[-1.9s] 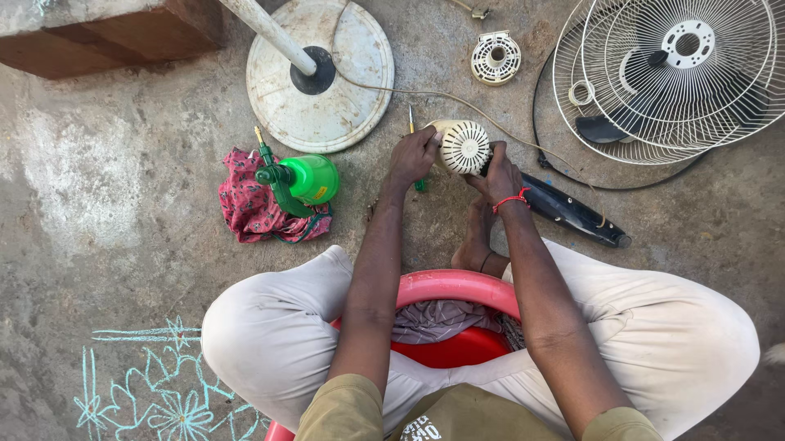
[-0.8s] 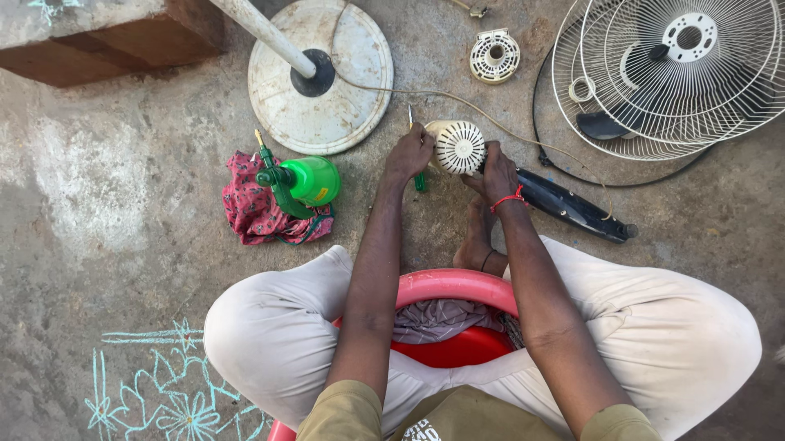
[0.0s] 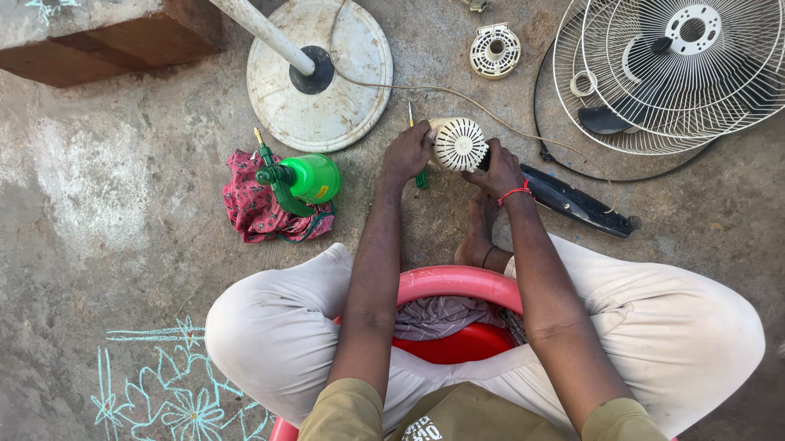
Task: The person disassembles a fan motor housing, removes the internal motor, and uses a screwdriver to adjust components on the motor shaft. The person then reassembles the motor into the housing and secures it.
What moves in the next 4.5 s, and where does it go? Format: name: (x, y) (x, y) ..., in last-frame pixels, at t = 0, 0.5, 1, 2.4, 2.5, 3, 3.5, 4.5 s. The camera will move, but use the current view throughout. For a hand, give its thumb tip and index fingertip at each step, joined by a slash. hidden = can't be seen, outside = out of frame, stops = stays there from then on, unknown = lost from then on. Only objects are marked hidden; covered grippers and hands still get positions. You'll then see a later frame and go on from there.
cream plastic motor cover: (456, 143) (457, 137) (457, 138) (456, 139) (456, 139) (467, 131) (464, 132) (465, 136)
left hand: (431, 135)/(430, 135) (430, 129)/(430, 138) (429, 132)/(428, 138) (431, 129)/(430, 141) (430, 125)/(430, 139) (443, 127)/(438, 129) (440, 121)/(436, 121) (438, 125)/(439, 130)
right hand: (461, 177)/(485, 146) (461, 173)/(489, 147) (460, 171)/(486, 147) (457, 171)/(481, 129) (458, 171)/(481, 129) (462, 164)/(496, 124) (464, 168)/(494, 126) (460, 168)/(492, 132)

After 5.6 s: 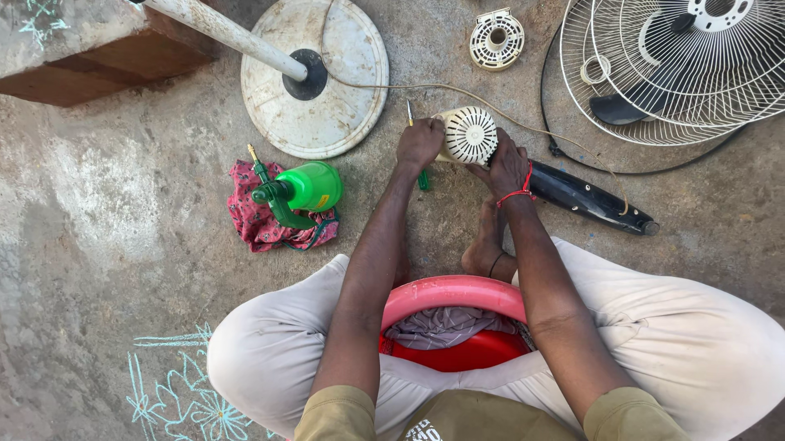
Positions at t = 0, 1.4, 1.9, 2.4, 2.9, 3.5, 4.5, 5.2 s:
cream plastic motor cover: (466, 135) (469, 131) (466, 115) (460, 117) (453, 117) (467, 118) (511, 60) (486, 63)
black fan neck column: (574, 195) (578, 192) (551, 213) hidden hidden hidden (448, 144) (453, 191)
left hand: (439, 118)/(440, 134) (440, 123)/(445, 136) (447, 160)/(397, 69) (425, 181)/(364, 104) (412, 169)/(365, 108) (422, 175)/(371, 112) (451, 165)/(346, 80) (479, 148)/(468, 134)
right hand: (466, 169)/(497, 129) (468, 167)/(501, 125) (464, 153)/(506, 105) (481, 120)/(487, 83) (501, 110)/(487, 89) (522, 97)/(504, 79) (468, 130)/(479, 66) (502, 125)/(545, 23)

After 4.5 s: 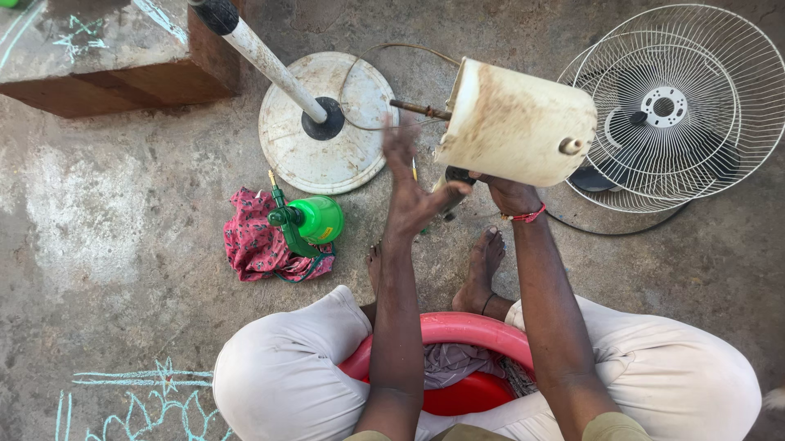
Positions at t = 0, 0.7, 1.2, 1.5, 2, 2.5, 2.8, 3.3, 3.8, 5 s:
cream plastic motor cover: (515, 125) (494, 125) (538, 108) (589, 95) (534, 107) (516, 38) hidden hidden hidden hidden
metal fan motor with shaft: (429, 113) (421, 115) (439, 122) (417, 125) (423, 123) (422, 124) (447, 120) (472, 129) stops
black fan neck column: (456, 186) (451, 231) (444, 230) (438, 230) (438, 233) (438, 233) (442, 226) (445, 217) (445, 219) (443, 223)
left hand: (469, 198)/(387, 117) (478, 195)/(468, 183) (460, 193)/(453, 185) (443, 193)/(435, 187) (446, 193)/(438, 187) (445, 193)/(437, 187) (459, 193)/(451, 185) (465, 196)/(456, 188) stops
right hand: (476, 176)/(487, 127) (507, 173)/(539, 103) (549, 147)/(597, 95) (621, 121)/(625, 97) (567, 146)/(551, 137) (518, 134)/(508, 132) (514, 119)/(512, 98) (510, 132)/(527, 131) (515, 130)/(531, 122) (521, 123)/(537, 119)

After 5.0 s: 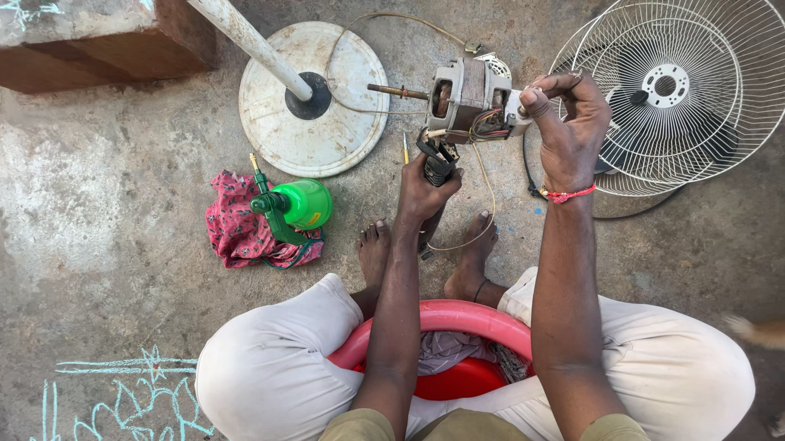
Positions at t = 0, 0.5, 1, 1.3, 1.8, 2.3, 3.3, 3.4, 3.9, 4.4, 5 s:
metal fan motor with shaft: (470, 100) (469, 102) (469, 102) (466, 103) (465, 99) (477, 102) (478, 119) (474, 118) (452, 130) (451, 133) (459, 138)
black fan neck column: (434, 202) (433, 204) (433, 203) (432, 204) (433, 200) (440, 188) (446, 194) (435, 205) (426, 204) (421, 225) (427, 218)
beige power cord with plug: (488, 184) (488, 184) (488, 184) (488, 184) (488, 184) (488, 184) (488, 184) (484, 196) (476, 192) (516, 176) (511, 158)
left hand: (458, 176)/(449, 164) (455, 178)/(447, 169) (456, 177)/(448, 166) (455, 177)/(449, 165) (457, 170)/(446, 159) (464, 171)/(450, 159) (467, 187)/(444, 174) (464, 185)/(438, 172) (444, 190)/(423, 173) (440, 195)/(418, 170) (444, 200)/(424, 178)
right hand: (524, 96)/(540, 91) (532, 106)/(520, 98) (510, 110)/(522, 95) (514, 110)/(513, 99) (512, 106)/(514, 86) (529, 99)/(532, 89) (506, 139)/(474, 148) (484, 157)/(476, 162) (466, 210)/(476, 199) (501, 197)/(506, 197) (472, 184)/(477, 177)

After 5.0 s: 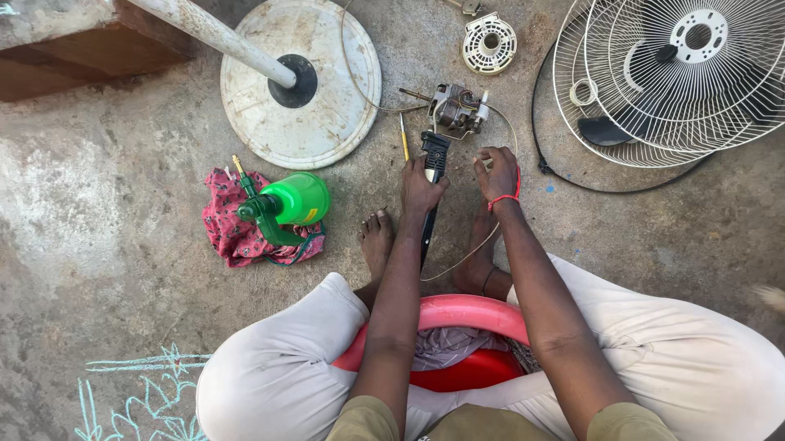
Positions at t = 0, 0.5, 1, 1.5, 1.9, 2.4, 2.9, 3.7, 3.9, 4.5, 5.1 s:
metal fan motor with shaft: (457, 110) (454, 112) (454, 112) (446, 110) (448, 106) (451, 99) (462, 101) (475, 107) (475, 108) (482, 112) (481, 113)
black fan neck column: (428, 202) (424, 205) (424, 205) (423, 212) (428, 213) (431, 210) (436, 213) (444, 206) stops
green and yellow screwdriver: (405, 146) (405, 146) (402, 151) (402, 152) (396, 146) (406, 145) (411, 153) (427, 155) stops
beige power cord with plug: (514, 145) (507, 137) (477, 224) stops
left hand: (445, 182)/(422, 159) (420, 163)/(411, 173) (412, 185)/(398, 186) (419, 169)/(403, 175) (427, 166)/(401, 168) (417, 161)/(416, 170) (439, 170)/(420, 176) (467, 188)/(428, 176) stops
right hand: (475, 163)/(479, 154) (487, 155)/(486, 152) (465, 149)/(465, 140) (463, 146)/(461, 132) (462, 139)/(462, 130) (451, 137)/(449, 123) (461, 132)/(462, 129) (473, 137)/(476, 135) (477, 130)/(483, 135) (494, 125)/(493, 141) (494, 126)/(489, 137)

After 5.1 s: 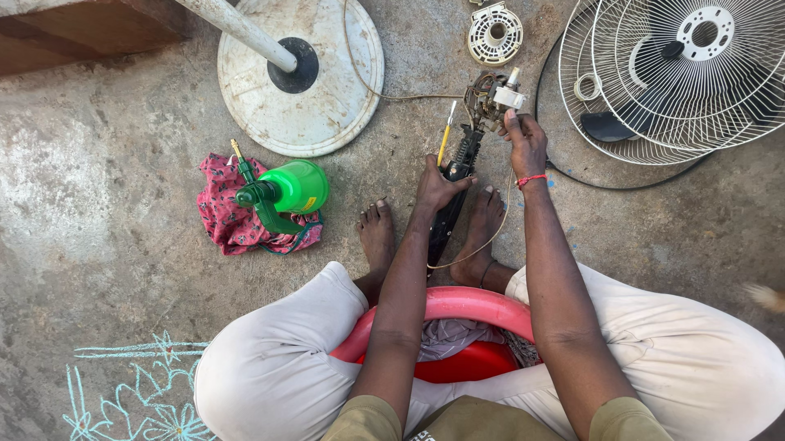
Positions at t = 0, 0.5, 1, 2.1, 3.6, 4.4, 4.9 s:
metal fan motor with shaft: (495, 99) (492, 99) (489, 100) (499, 64) (535, 92) (560, 101) (562, 104)
black fan neck column: (450, 198) (451, 197) (452, 197) (461, 184) (470, 187) stops
green and yellow screwdriver: (444, 141) (445, 140) (452, 148) (455, 133) (478, 148) stops
left hand: (475, 181)/(441, 165) (475, 182)/(440, 166) (475, 187)/(445, 167) (485, 170)/(457, 157) (490, 195)/(472, 167) (491, 204)/(478, 157) (489, 204)/(481, 166)
right hand: (508, 113)/(501, 125) (507, 112)/(495, 122) (499, 113)/(495, 126) (504, 86)/(518, 108) (567, 55)/(563, 48) (602, 52)/(625, 78) (600, 59)/(615, 88)

